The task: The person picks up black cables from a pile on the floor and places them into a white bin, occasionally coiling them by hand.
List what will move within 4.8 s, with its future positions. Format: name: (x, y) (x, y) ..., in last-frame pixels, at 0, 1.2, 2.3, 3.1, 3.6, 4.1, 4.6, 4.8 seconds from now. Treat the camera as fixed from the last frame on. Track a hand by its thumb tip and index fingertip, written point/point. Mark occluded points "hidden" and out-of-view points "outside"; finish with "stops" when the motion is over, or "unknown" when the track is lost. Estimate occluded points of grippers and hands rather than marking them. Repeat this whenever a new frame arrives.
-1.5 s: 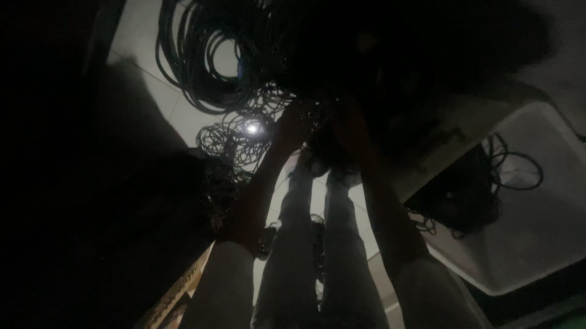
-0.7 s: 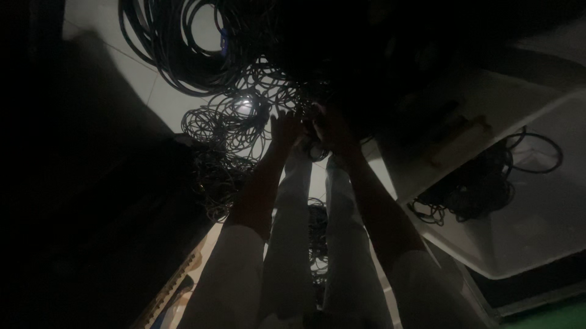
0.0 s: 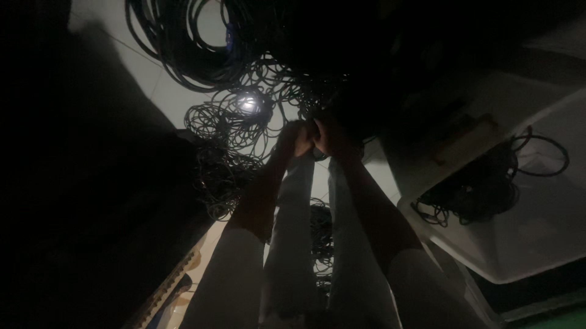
right hand: (314, 130)/(316, 111) outside outside outside unknown

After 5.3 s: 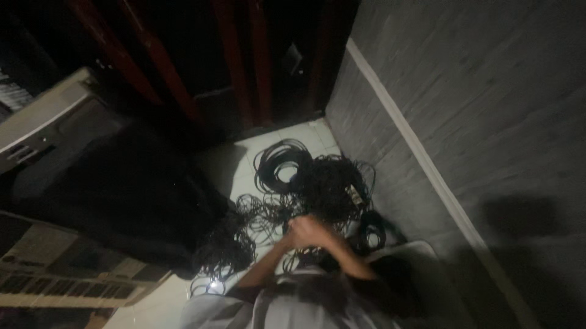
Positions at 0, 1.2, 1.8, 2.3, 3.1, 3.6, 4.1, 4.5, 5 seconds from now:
tangled black cable bundle with power strip: (330, 192) (329, 188) (327, 185) (329, 181) (325, 188) (325, 199) (316, 213) (300, 222) (303, 217)
left hand: (318, 234)/(323, 225) (300, 180)/(302, 194) (315, 227)/(316, 220) (313, 182)/(314, 199) (323, 237)/(324, 219) (314, 185)/(321, 191) (307, 173)/(307, 193) (282, 182)/(277, 168) (318, 244)/(324, 220)
right hand: (293, 221)/(298, 226) (319, 214)/(319, 218) (298, 217)/(304, 226) (322, 210)/(326, 185) (299, 215)/(302, 214) (329, 206)/(327, 186) (313, 211)/(319, 207) (319, 204)/(326, 216) (297, 211)/(300, 206)

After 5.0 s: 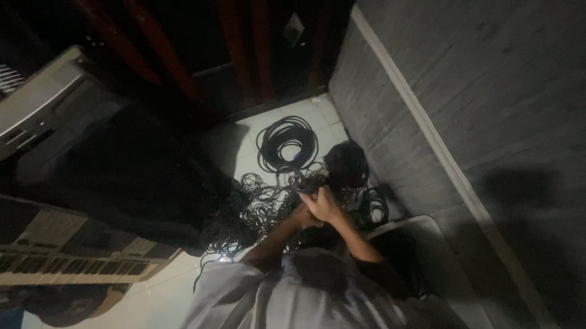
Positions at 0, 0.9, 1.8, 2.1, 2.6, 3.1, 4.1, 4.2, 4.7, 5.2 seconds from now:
tangled black cable bundle with power strip: (307, 199) (293, 203) (300, 196) (302, 191) (301, 196) (304, 202) (304, 206) (305, 207) (319, 202) (315, 201)
left hand: (323, 226)/(328, 202) (327, 201)/(330, 189) (327, 184)/(329, 186) (331, 173)/(332, 181) (322, 165)/(324, 182) (283, 157)/(292, 159) (300, 186)/(289, 186) (307, 186)/(293, 162) (315, 182)/(318, 183) (297, 150)/(301, 172)
right hand: (301, 195)/(303, 189) (292, 197)/(301, 181) (312, 226)/(313, 204) (308, 204)/(308, 200) (318, 186)/(313, 192) (316, 177)/(327, 185) (328, 168)/(330, 179) (324, 169)/(327, 182) (345, 164)/(352, 177) (338, 176)/(332, 169)

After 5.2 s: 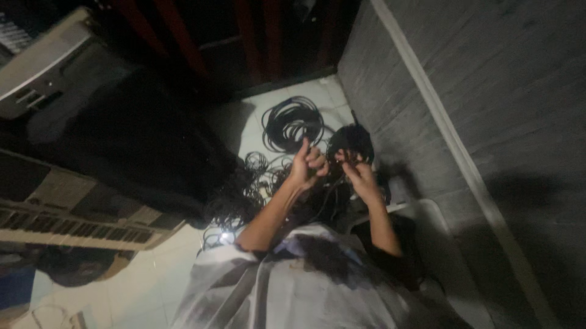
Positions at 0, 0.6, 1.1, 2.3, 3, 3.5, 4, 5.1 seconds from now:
tangled black cable bundle with power strip: (320, 190) (315, 192) (310, 190) (375, 226) (417, 273) (422, 278) (405, 268) (416, 280)
left hand: (304, 138)/(307, 160) (293, 115)/(305, 141) (302, 211)/(293, 173) (375, 229)/(379, 226) (427, 284)/(429, 282) (440, 291)/(442, 289) (416, 283)/(418, 281) (413, 301)/(422, 293)
right hand: (344, 165)/(339, 158) (320, 172)/(322, 158) (325, 161)/(331, 175) (409, 249)/(415, 243) (446, 326)/(457, 322) (433, 307)/(448, 311) (401, 295)/(409, 300) (412, 297)/(432, 311)

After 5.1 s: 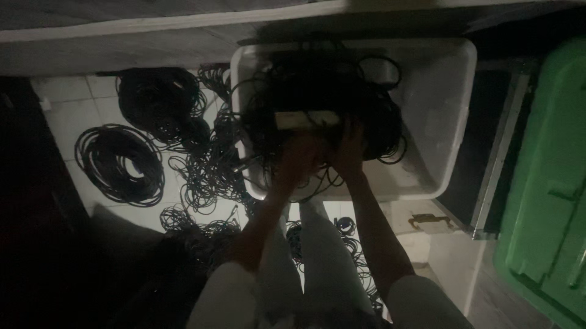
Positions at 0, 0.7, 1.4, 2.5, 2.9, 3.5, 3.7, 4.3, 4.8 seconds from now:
tangled black cable bundle with power strip: (307, 119) (314, 109) (309, 123) (323, 120) (313, 120) stops
small looped black cable bundle: hidden hidden hidden (247, 173) (256, 169) (261, 180) (263, 187) (259, 208) (242, 238)
left hand: (321, 156)/(315, 134) (313, 146)/(311, 134) (314, 139)/(319, 126) (265, 174)/(261, 161) (277, 178)/(263, 162) (276, 181)/(276, 177) (282, 189)/(284, 188) (253, 211)/(251, 207) (241, 243)/(238, 231)
right hand: (323, 140)/(348, 116) (314, 145)/(330, 127) (324, 137)/(333, 128) (304, 170)/(308, 150) (288, 184)/(290, 170) (279, 189)/(283, 173) (275, 195)/(274, 178) (288, 195)/(295, 192) (256, 245)/(257, 236)

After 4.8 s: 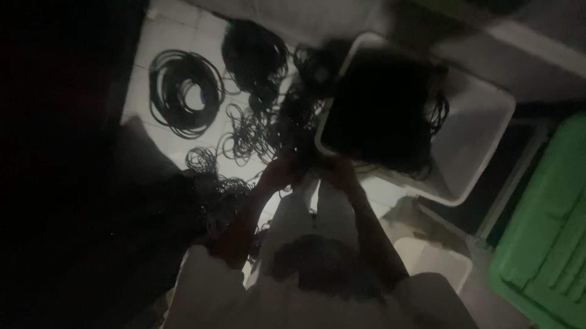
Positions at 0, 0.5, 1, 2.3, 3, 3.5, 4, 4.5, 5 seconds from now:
small looped black cable bundle: (304, 163) (297, 174) (289, 163) (284, 119) (360, 150) (472, 163) (487, 149) (452, 142) (432, 136)
left hand: (298, 168)/(298, 159) (294, 160)/(297, 148) (282, 151)/(275, 140) (282, 121)/(281, 99) (380, 182)/(384, 152) (442, 174)/(443, 152) (498, 136)/(506, 125) (469, 133)/(473, 124) (432, 130)/(435, 109)
right hand: (318, 170)/(319, 165) (321, 160)/(334, 157) (306, 153)/(303, 147) (307, 118)/(305, 128) (401, 140)/(395, 147) (511, 164)/(544, 152) (485, 149)/(488, 141) (443, 137)/(441, 135) (439, 132)/(437, 132)

